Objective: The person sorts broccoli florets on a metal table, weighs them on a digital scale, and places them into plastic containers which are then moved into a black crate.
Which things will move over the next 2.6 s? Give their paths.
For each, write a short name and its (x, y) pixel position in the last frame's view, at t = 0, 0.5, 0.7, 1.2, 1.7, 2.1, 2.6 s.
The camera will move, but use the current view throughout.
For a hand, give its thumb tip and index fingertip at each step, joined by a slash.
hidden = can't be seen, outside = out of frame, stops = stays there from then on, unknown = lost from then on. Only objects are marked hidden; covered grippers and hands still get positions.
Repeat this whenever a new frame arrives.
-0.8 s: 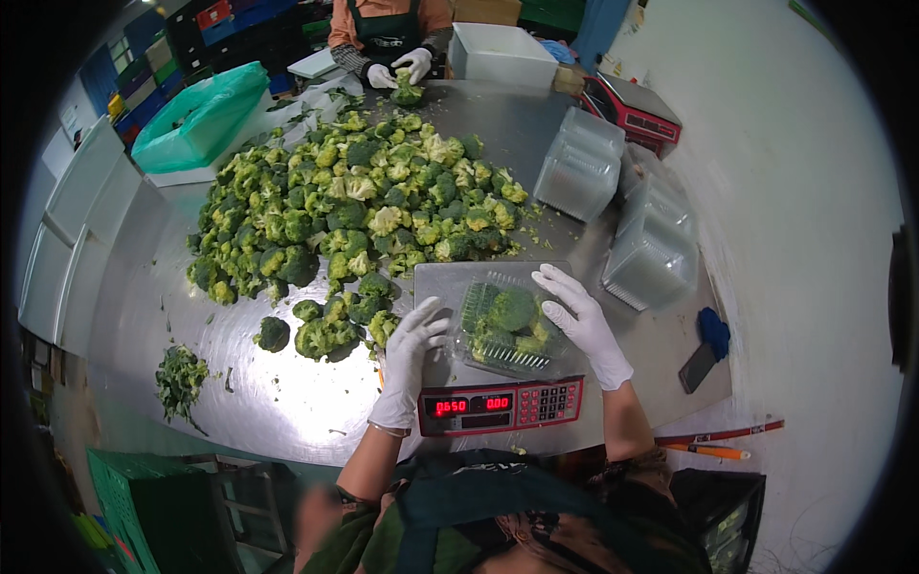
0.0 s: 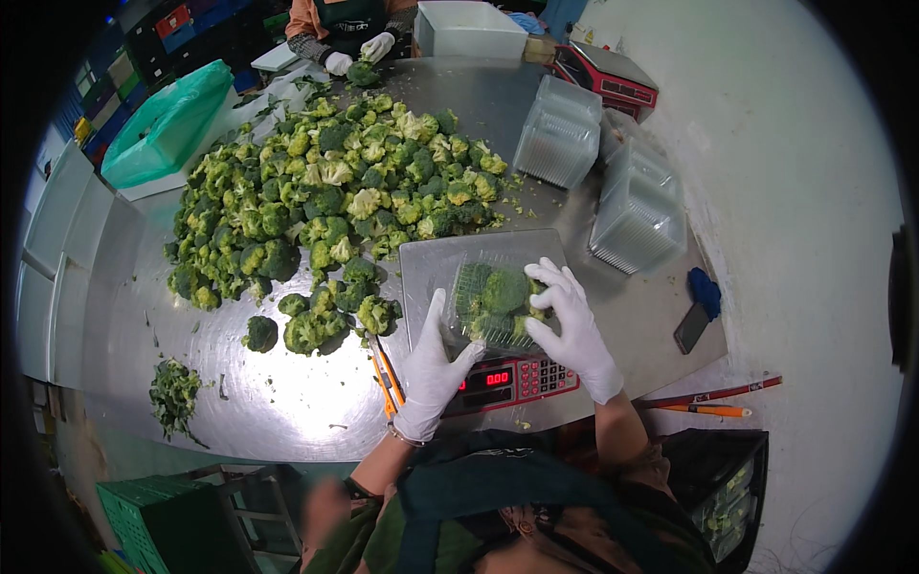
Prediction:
clear plastic clamshell container filled with broccoli: (497, 306) (500, 300) (500, 300) (492, 298) (488, 291) (489, 289) (504, 290)
left hand: (482, 345)/(433, 290) (465, 333)/(446, 296) (453, 323)/(450, 300) (445, 313)/(444, 292) (533, 351)/(543, 351) (530, 334)/(539, 332) (419, 377)/(442, 377)
right hand: (527, 322)/(530, 292) (508, 320)/(498, 290) (505, 321)/(495, 292) (495, 317)/(487, 285) (487, 311)/(477, 271) (486, 310)/(479, 268) (610, 307)/(601, 294)

